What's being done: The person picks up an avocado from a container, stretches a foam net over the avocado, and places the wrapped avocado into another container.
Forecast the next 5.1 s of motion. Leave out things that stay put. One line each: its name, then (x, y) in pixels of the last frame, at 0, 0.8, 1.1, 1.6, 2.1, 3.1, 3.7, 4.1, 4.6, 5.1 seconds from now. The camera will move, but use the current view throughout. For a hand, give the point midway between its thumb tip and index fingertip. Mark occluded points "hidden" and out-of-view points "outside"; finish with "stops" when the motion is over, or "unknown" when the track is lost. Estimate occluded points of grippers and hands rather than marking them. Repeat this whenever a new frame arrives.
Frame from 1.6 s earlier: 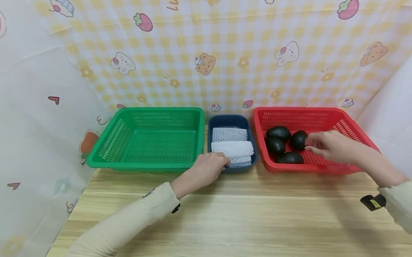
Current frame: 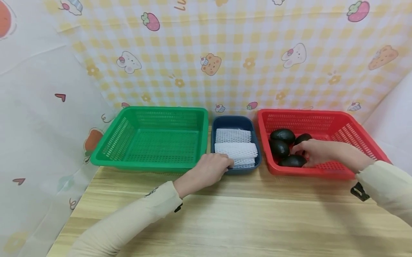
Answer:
dark avocado: (293, 161) (294, 161) (295, 160) (297, 158) (300, 153) (299, 146) (288, 149) (282, 150) (277, 155) (267, 163)
right hand: (295, 165) (293, 166) (294, 163) (298, 159) (302, 155) (301, 148) (291, 152) (285, 154) (280, 159) (270, 166)

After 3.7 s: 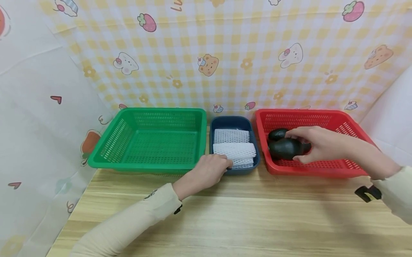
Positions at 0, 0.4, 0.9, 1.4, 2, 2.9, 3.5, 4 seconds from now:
dark avocado: (286, 148) (280, 150) (276, 155) (265, 163) (257, 180) (253, 195) stops
right hand: (289, 151) (283, 153) (279, 159) (268, 166) (259, 182) (256, 198) stops

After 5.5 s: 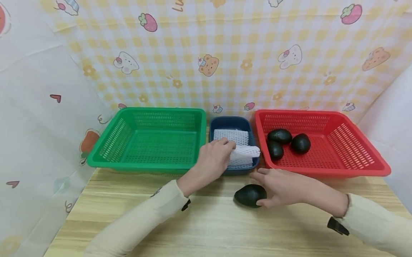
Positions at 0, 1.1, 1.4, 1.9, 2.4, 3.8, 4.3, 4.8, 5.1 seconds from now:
white foam net sleeve: (239, 152) (232, 144) (232, 145) (234, 148) (235, 152) (228, 156) stops
left hand: (230, 151) (224, 138) (223, 137) (225, 137) (220, 144) (209, 137) (208, 139) stops
right hand: (252, 193) (258, 159) (254, 157) (253, 160) (259, 158) (251, 184) (257, 168) (251, 190) (249, 196)

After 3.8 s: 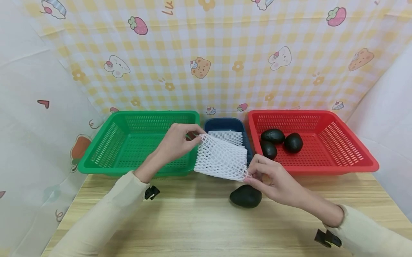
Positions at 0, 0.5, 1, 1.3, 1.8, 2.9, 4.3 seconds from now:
dark avocado: (246, 196) (246, 196) (246, 196) (246, 196) (245, 196) (246, 186) (254, 152)
right hand: (245, 184) (250, 169) (246, 191) (244, 197) (243, 199) (245, 190) (251, 155)

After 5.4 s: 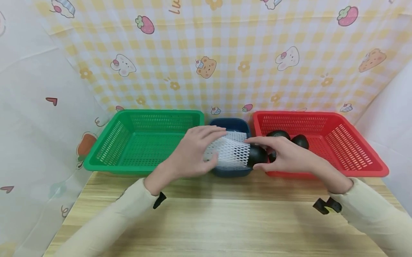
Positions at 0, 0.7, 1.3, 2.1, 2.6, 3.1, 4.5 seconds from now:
dark avocado: (252, 155) (246, 158) (243, 153) (240, 151) (239, 153) (235, 154) (230, 153)
left hand: (221, 144) (233, 156) (232, 155) (232, 154) (234, 155) stops

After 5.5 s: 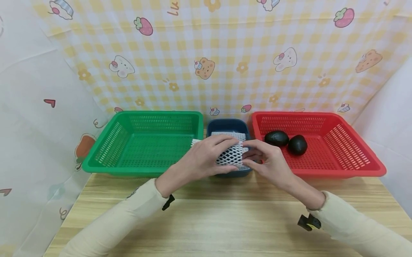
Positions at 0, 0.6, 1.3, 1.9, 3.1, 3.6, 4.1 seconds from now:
dark avocado: (227, 155) (227, 155) (227, 157) (228, 155) (188, 149) (175, 149) (172, 154)
white foam net sleeve: (222, 153) (221, 153) (222, 155) (224, 154) (186, 149) (173, 149) (170, 154)
left hand: (236, 157) (236, 157) (238, 160) (232, 159) (193, 150) (180, 149) (176, 153)
right hand: (240, 156) (239, 156) (230, 157) (231, 155) (271, 175) stops

